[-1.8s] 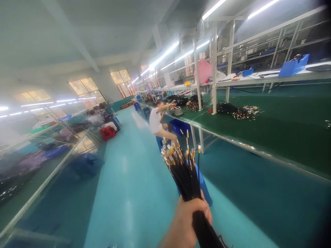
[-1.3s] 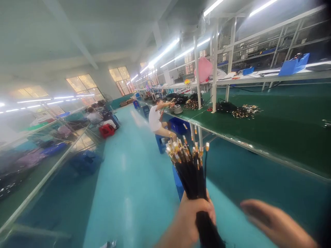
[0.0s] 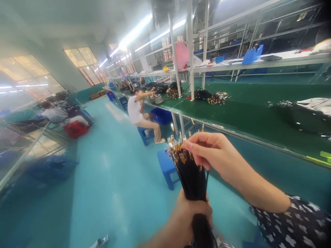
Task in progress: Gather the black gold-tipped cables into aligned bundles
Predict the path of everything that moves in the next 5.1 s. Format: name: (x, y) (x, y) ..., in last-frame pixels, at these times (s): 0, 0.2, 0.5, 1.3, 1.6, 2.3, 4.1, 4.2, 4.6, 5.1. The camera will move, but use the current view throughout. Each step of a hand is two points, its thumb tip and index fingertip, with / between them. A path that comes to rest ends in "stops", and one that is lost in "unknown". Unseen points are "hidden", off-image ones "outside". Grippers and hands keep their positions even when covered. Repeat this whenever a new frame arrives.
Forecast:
bundle of black gold-tipped cables: (195, 192) (194, 190) (196, 189) (197, 193) (197, 193) (160, 182) (142, 176) (144, 176) (145, 178) (142, 188)
left hand: (211, 213)/(205, 200) (211, 211)/(205, 201) (214, 210)/(207, 202) (214, 214)/(208, 204) (215, 214)/(208, 206) (167, 182)/(165, 177) (132, 160)/(130, 153) (132, 160)/(130, 152) (141, 158)/(134, 152) (142, 165)/(136, 161)
right hand: (182, 142)/(187, 154) (191, 141)/(186, 146) (185, 162)/(184, 159) (189, 159)/(187, 167) (191, 156)/(187, 165) (215, 160)/(212, 163) (215, 200)/(206, 193) (218, 196)/(209, 189) (232, 195)/(225, 189) (161, 216)/(165, 206)

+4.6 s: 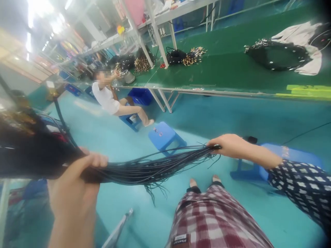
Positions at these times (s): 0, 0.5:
bundle of black gold-tipped cables: (119, 173) (124, 180)
left hand: (100, 156)/(86, 154) (103, 164)/(94, 162)
right hand: (214, 151)/(208, 148) (157, 190)/(159, 181)

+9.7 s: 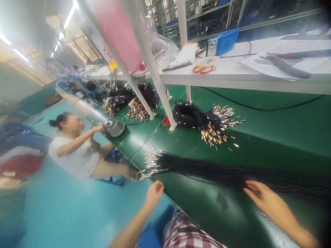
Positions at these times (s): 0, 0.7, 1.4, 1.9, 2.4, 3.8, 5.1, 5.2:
single black gold-tipped cable: hidden hidden (167, 139) (167, 139) (160, 148) (139, 156) (141, 151) (141, 152)
left hand: (166, 184)/(164, 186) (158, 140)/(158, 145) (161, 160)/(161, 162) (155, 160)/(154, 161) (148, 149)/(149, 148) (143, 157)/(146, 160) (150, 146)/(157, 151) (150, 146)/(157, 152)

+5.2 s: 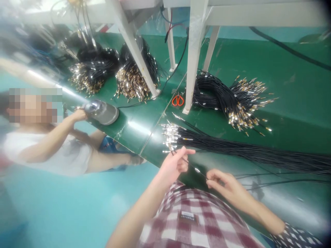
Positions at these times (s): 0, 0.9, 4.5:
single black gold-tipped cable: (217, 183) (207, 176) hidden
left hand: (185, 146)/(193, 152) (154, 153)/(155, 169) unknown
right hand: (206, 180)/(209, 185) (203, 173)/(207, 174) (57, 144)/(57, 141)

